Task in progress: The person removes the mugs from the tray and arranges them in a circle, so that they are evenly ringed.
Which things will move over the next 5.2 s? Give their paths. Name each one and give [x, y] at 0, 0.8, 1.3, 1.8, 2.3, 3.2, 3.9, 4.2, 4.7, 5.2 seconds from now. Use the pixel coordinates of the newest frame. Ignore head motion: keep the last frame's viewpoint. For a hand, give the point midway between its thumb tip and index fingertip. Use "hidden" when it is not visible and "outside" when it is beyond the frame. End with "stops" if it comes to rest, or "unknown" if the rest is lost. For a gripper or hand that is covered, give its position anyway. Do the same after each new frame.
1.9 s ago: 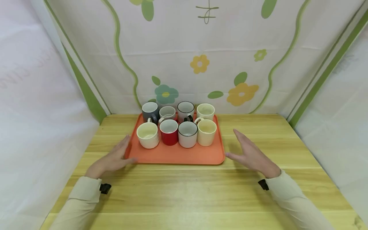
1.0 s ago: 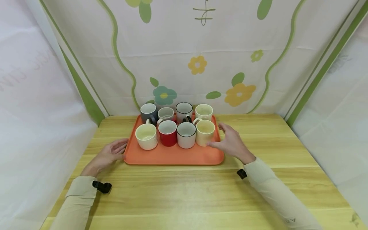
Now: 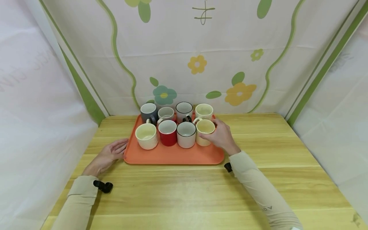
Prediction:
pale yellow mug: [205, 132] [209, 130] [225, 126] [238, 127] [237, 129] [240, 128] stops
right hand: [204, 128] [210, 126] [227, 123] [239, 124] [239, 125] [241, 117] [210, 126] [196, 131] [186, 132] [185, 133]

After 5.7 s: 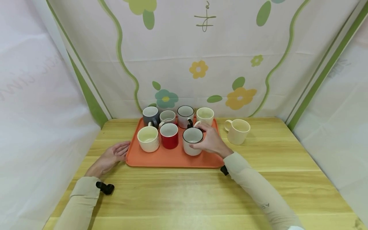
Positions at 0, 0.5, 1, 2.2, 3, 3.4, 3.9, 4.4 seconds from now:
white mug with black rim: [193, 141] [212, 148] [246, 152] [263, 126] [259, 130] stops
right hand: [191, 139] [211, 145] [246, 148] [265, 122] [261, 126] [258, 126] [259, 123] [253, 114]

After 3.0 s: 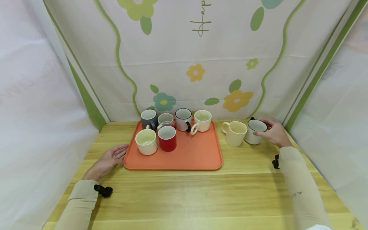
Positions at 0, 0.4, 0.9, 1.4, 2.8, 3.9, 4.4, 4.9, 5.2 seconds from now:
red mug: [167, 139] [167, 139] [167, 139] [167, 139] [167, 139] [167, 140] [173, 143] [192, 143] [207, 146]
right hand: [257, 128] [255, 127] [255, 125] [249, 115] [173, 129] [165, 136] [170, 139] [190, 140] [206, 142]

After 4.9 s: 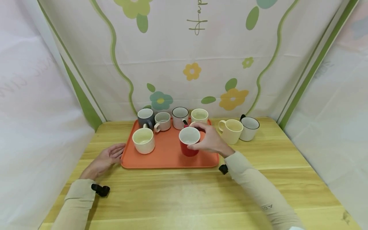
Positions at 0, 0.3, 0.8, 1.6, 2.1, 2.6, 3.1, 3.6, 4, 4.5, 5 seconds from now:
red mug: [189, 141] [204, 144] [236, 149] [265, 140] [268, 134] stops
right hand: [188, 138] [203, 140] [237, 144] [269, 136] [273, 130] [272, 130] [271, 126] [246, 118] [204, 123] [164, 128] [148, 135]

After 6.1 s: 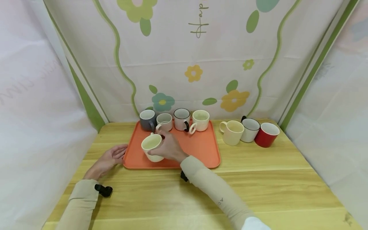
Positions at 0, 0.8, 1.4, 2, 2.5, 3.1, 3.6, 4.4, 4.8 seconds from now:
wide cream mug: [153, 148] [212, 151] [271, 155] [284, 154] [282, 151] [280, 150] stops
right hand: [150, 144] [212, 149] [275, 153] [289, 151] [287, 150] [285, 149] [289, 141] [212, 128] [197, 126]

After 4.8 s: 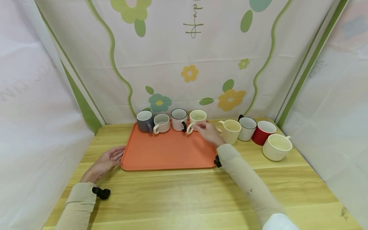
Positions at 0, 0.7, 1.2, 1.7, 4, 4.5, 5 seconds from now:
cream ribbed mug with ring handle: [198, 119] [198, 120] [199, 122] [203, 130] [276, 164] stops
right hand: [194, 125] [191, 124] [198, 130] [213, 134] [294, 168] [251, 142] [194, 127]

